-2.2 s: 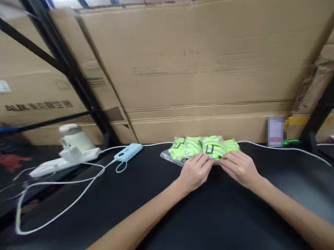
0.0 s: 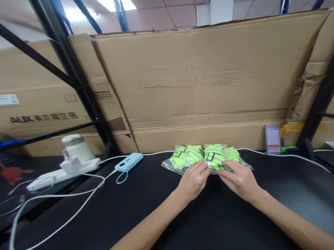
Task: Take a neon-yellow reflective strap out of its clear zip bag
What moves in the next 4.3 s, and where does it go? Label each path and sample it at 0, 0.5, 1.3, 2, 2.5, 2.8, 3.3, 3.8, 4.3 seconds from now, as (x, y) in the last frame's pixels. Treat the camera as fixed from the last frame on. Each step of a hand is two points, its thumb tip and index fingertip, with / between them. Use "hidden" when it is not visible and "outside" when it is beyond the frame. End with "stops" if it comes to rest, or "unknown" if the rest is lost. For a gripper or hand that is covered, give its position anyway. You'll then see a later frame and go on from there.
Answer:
left hand: (208, 170)/(210, 174) (210, 169)/(211, 174) (213, 171)/(215, 174) (210, 169)/(211, 173) (208, 169)/(209, 171) (203, 168)/(205, 173) (202, 168)/(204, 170) (199, 168)/(198, 173) (209, 173)/(208, 156)
right hand: (221, 172)/(217, 171) (222, 170)/(220, 171) (221, 171)/(218, 173) (225, 169)/(225, 171) (230, 167)/(228, 169) (229, 168)/(226, 170) (229, 167)/(227, 169) (229, 170)/(226, 172) (227, 172)/(222, 172)

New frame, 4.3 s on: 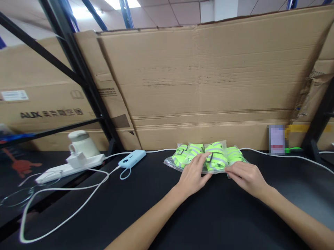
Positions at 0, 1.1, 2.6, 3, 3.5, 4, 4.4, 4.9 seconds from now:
bagged neon-yellow reflective strap: (216, 157) (223, 159) (232, 153) (232, 148) stops
clear zip bag: (195, 152) (195, 152) (192, 149) (198, 146) (222, 162) (221, 164) (221, 166) (221, 167)
neon-yellow reflective strap: (195, 152) (195, 152) (193, 148) (200, 146) (223, 162) (221, 164) (222, 166) (222, 167)
left hand: (212, 171)/(211, 154) (202, 159)/(210, 151) (193, 152)/(194, 146) (186, 147)/(195, 150) (206, 157)/(208, 166) (205, 161)/(207, 160) (204, 163)/(206, 159) (205, 160)/(207, 162)
right hand: (230, 171)/(224, 171) (227, 172)/(233, 146) (236, 162)/(238, 147) (233, 162)/(236, 148) (232, 168)/(235, 151) (230, 174)/(230, 155) (231, 172)/(232, 154) (232, 170)/(232, 153)

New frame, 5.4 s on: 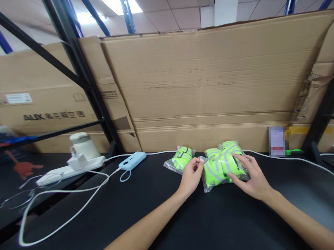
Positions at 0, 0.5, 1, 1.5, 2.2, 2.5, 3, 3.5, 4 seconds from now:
clear zip bag: (221, 169) (221, 174) (222, 185) (210, 167) (215, 179) (217, 181) (217, 181) (211, 161) (217, 165)
neon-yellow reflective strap: (222, 169) (222, 173) (222, 184) (210, 166) (215, 178) (217, 179) (217, 180) (211, 160) (217, 164)
left hand: (204, 161)/(204, 166) (197, 164)/(198, 158) (222, 183)/(218, 174) (205, 159)/(203, 165) (215, 168)/(203, 175) (214, 169)/(203, 178) (214, 168)/(204, 178) (201, 157)/(200, 167) (207, 161)/(210, 175)
right hand: (232, 172)/(232, 156) (232, 176)/(231, 159) (232, 181)/(229, 163) (231, 177)/(226, 165) (227, 180)/(223, 177) (227, 181)/(223, 178) (227, 181)/(223, 178) (226, 183)/(226, 174) (226, 178)/(225, 184)

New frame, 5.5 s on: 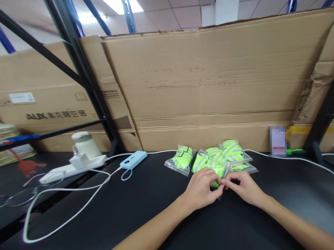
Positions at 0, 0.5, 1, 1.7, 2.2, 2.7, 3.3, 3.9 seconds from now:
clear zip bag: (211, 169) (213, 172) (214, 172) (212, 167) (213, 169) (218, 175) (215, 172) (190, 161)
neon-yellow reflective strap: (210, 167) (212, 168) (212, 167) (211, 165) (211, 166) (216, 173) (213, 170) (191, 163)
left hand: (222, 186)/(220, 187) (221, 188)/(219, 189) (220, 190)/(219, 192) (217, 186)/(216, 190) (217, 189)/(213, 192) (208, 165)/(208, 175) (198, 155)/(200, 158) (178, 141)/(178, 140)
right hand: (222, 180)/(225, 191) (221, 184)/(222, 191) (223, 187)/(224, 193) (222, 182)/(222, 191) (224, 184)/(226, 194) (232, 184)/(237, 192) (227, 183)/(227, 190) (223, 188)/(219, 186)

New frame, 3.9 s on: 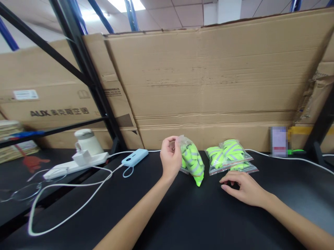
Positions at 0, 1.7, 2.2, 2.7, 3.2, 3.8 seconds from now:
clear zip bag: (190, 160) (250, 170) (238, 154) (258, 142) (257, 160) (258, 161)
neon-yellow reflective strap: (192, 162) (204, 168) (210, 171) (210, 177) (200, 166) (195, 163)
left hand: (180, 139)/(179, 139) (234, 203)/(240, 202) (225, 183)/(225, 175) (222, 186)/(220, 173) (209, 177)/(206, 172) (183, 145)/(184, 142)
right hand: (223, 186)/(220, 185) (221, 183)/(220, 174) (234, 159)/(229, 162) (262, 148)/(270, 155) (256, 156)/(249, 150) (258, 151)/(254, 144)

